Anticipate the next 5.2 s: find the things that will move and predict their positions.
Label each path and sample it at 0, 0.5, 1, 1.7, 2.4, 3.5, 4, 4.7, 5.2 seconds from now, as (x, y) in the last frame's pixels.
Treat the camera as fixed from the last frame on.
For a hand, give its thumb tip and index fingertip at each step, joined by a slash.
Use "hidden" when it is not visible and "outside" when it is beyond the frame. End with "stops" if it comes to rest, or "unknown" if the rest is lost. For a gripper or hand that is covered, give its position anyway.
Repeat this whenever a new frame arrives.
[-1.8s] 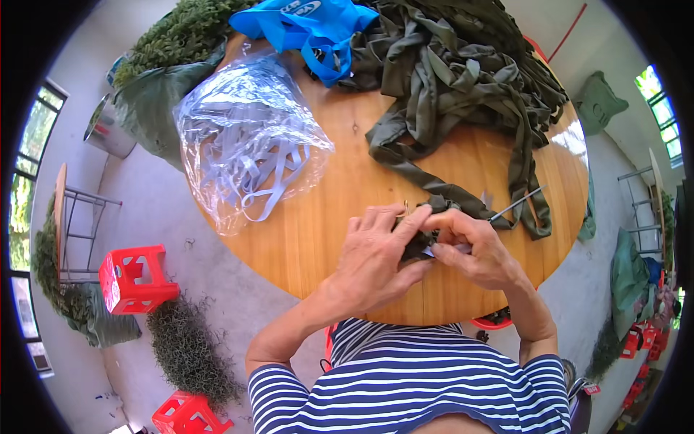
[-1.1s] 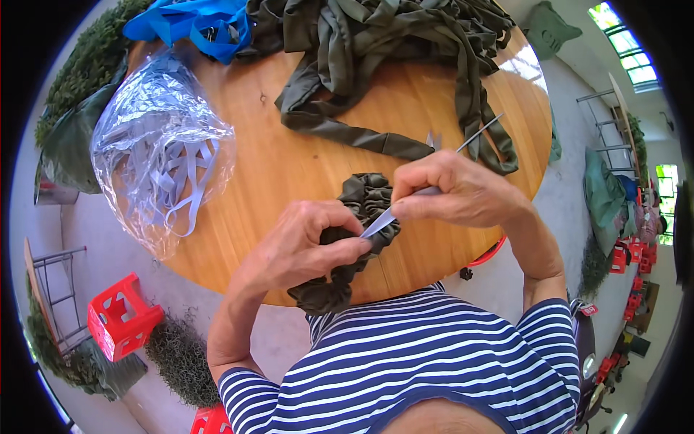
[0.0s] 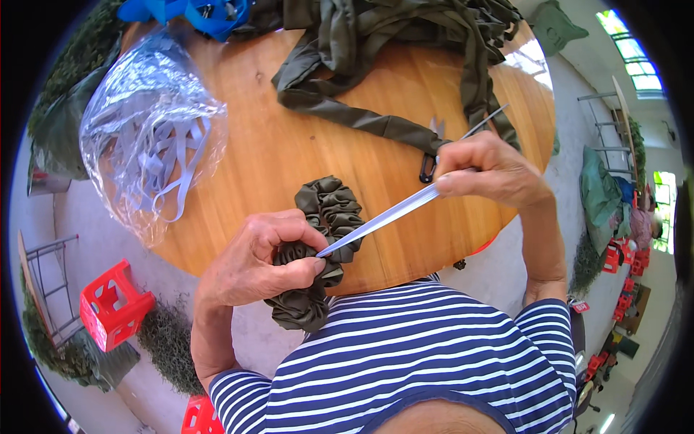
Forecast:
bunch of olive green scrunchies: (317, 245) (338, 237) (327, 226) (359, 206) (352, 210) stops
white elastic band: (380, 220) (397, 230) (385, 222) (434, 211) (423, 205) stops
thin metal threading rod: (475, 128) (474, 130) (474, 130) (474, 130) (474, 130) (505, 156) (498, 149) (343, 28) (330, 42)
olive green fabric tube: (356, 118) (356, 118) (356, 118) (356, 118) (356, 118) (412, 134) (334, 70) hidden (296, 97)
left hand: (315, 267)/(321, 253) (354, 257)/(351, 245) (326, 250)/(324, 238) (335, 268)/(298, 180) (322, 270)/(308, 202) (399, 138)/(403, 122) unknown
right hand: (440, 189)/(449, 193) (404, 234)/(409, 232) (427, 218)/(438, 220) (339, 261)/(318, 232) (446, 150)/(448, 134) (505, 146)/(496, 144) (493, 140)/(488, 139) (330, 25)/(324, 21) (296, 58)/(322, 41)

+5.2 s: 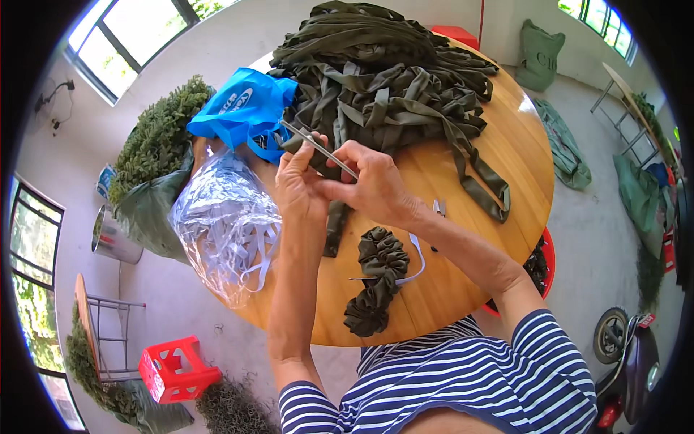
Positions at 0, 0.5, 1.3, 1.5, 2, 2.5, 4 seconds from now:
thin metal threading rod: (345, 167) (381, 176) (386, 187) (388, 188) (395, 185) (397, 182) (400, 214)
olive green fabric tube: (334, 206) (339, 181) (350, 191) (356, 192) (362, 188) (361, 189) (343, 192)
left hand: (302, 142)/(300, 136) (320, 165)/(322, 166) (331, 177)/(348, 163) (340, 180)/(355, 169) (352, 186)/(357, 187) (350, 180)/(356, 180) (335, 181)/(332, 169)
right hand: (325, 184)/(339, 170) (355, 191)/(360, 183) (361, 188)/(358, 194) (362, 194)/(363, 196) (370, 183)/(375, 190) (370, 179)/(370, 186) (379, 200)/(362, 184)

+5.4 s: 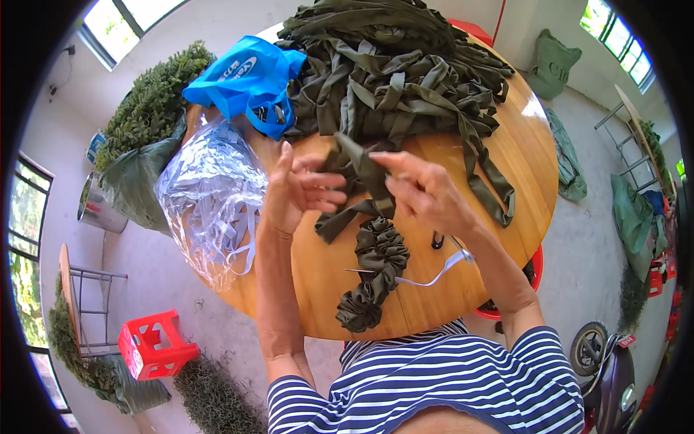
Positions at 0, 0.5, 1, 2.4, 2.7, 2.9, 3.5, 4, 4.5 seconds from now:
thin metal threading rod: (407, 201) (431, 227) (408, 232) (402, 233) (400, 232) hidden hidden hidden hidden
olive green fabric tube: (363, 174) (359, 178) (358, 200) (365, 207) (369, 210) (359, 208) (334, 213) (348, 194) (359, 208)
left hand: (294, 146)/(329, 157) (272, 138)/(297, 136) (343, 183)/(353, 181) (366, 205)/(380, 206) (355, 192)/(371, 193) (328, 183)/(344, 184) (259, 170)/(275, 165) (377, 206)/(389, 210) (342, 196)/(354, 196)
right hand: (392, 184)/(375, 162) (415, 218)/(406, 200) (412, 244)/(400, 209) (411, 236)/(396, 222) (411, 229)/(400, 233) (421, 236)/(416, 240) (437, 259)/(429, 249) (390, 220)/(376, 186) (417, 241)/(399, 217)

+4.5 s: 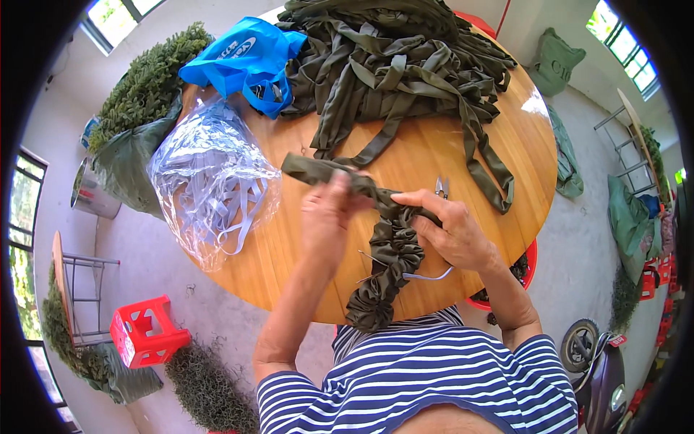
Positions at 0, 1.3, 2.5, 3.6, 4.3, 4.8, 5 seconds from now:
olive green fabric tube: (358, 186) (378, 206) (380, 213) (383, 217) (397, 221) (392, 222) (393, 227)
left hand: (341, 172)/(354, 173) (377, 207)/(386, 211) (337, 183)/(363, 190) (391, 228)/(399, 214) (360, 221)/(355, 209) (361, 208)/(367, 223) (385, 223)/(392, 237)
right hand: (417, 222)/(399, 196) (409, 243)/(402, 214) (414, 237)/(398, 209) (419, 254)/(405, 222) (445, 257)/(426, 224) (429, 256)/(409, 229) (415, 254)/(408, 222)

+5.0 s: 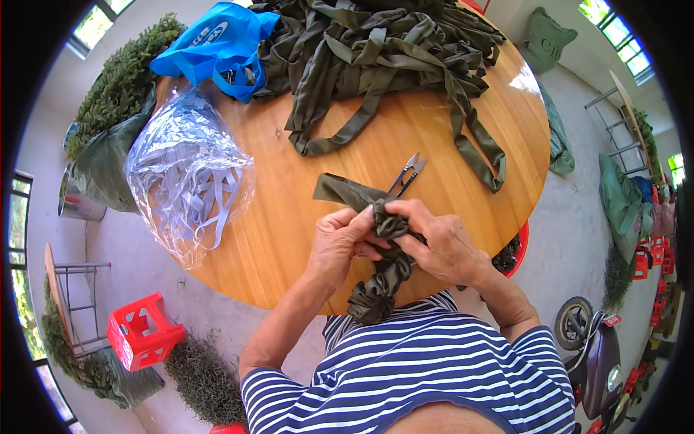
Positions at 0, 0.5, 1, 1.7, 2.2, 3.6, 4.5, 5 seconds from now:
olive green fabric tube: (377, 210) (348, 195) (314, 166) (328, 193) (342, 182) (371, 224) (380, 221) (364, 230)
left hand: (369, 207)/(377, 221) (300, 161)/(312, 173) (206, 157)/(229, 184) (243, 154)/(278, 152) (332, 185)/(349, 176) (316, 211)/(348, 185) (362, 218)/(372, 191) (335, 214)/(339, 179)
right hand: (401, 239)/(393, 204) (409, 251)/(410, 227) (407, 247)/(407, 231) (402, 261)/(393, 210) (381, 219)/(363, 163) (410, 256)/(392, 226) (393, 243)/(384, 197) (419, 260)/(394, 230)

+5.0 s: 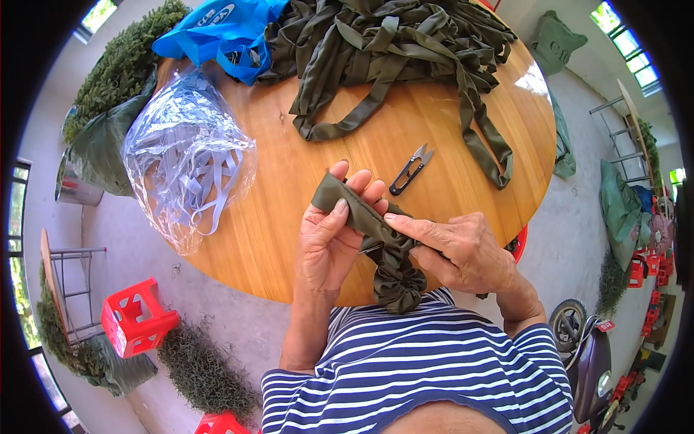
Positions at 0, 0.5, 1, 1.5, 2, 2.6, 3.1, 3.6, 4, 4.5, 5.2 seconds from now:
olive green fabric tube: (369, 219) (392, 215) (371, 224) (381, 224) (390, 228) (384, 225) (372, 208) (378, 205) (368, 219) (376, 214) (378, 224)
left hand: (339, 201)/(344, 165) (374, 208)/(371, 173) (344, 201)/(353, 171) (361, 208)/(361, 172) (352, 210)/(386, 194) (368, 202)/(371, 176) (306, 178)/(310, 155) (313, 181)/(361, 177) (327, 193)/(340, 169) (343, 190)/(349, 167) (343, 193)/(384, 194)
right hand: (423, 253)/(399, 221) (400, 229)/(391, 187) (421, 256)/(399, 226) (407, 243)/(397, 215) (402, 245)/(388, 206) (404, 246)/(398, 217) (425, 252)/(419, 218) (403, 226)/(386, 194) (412, 242)/(393, 216) (418, 226)/(398, 207) (411, 247)/(394, 218)

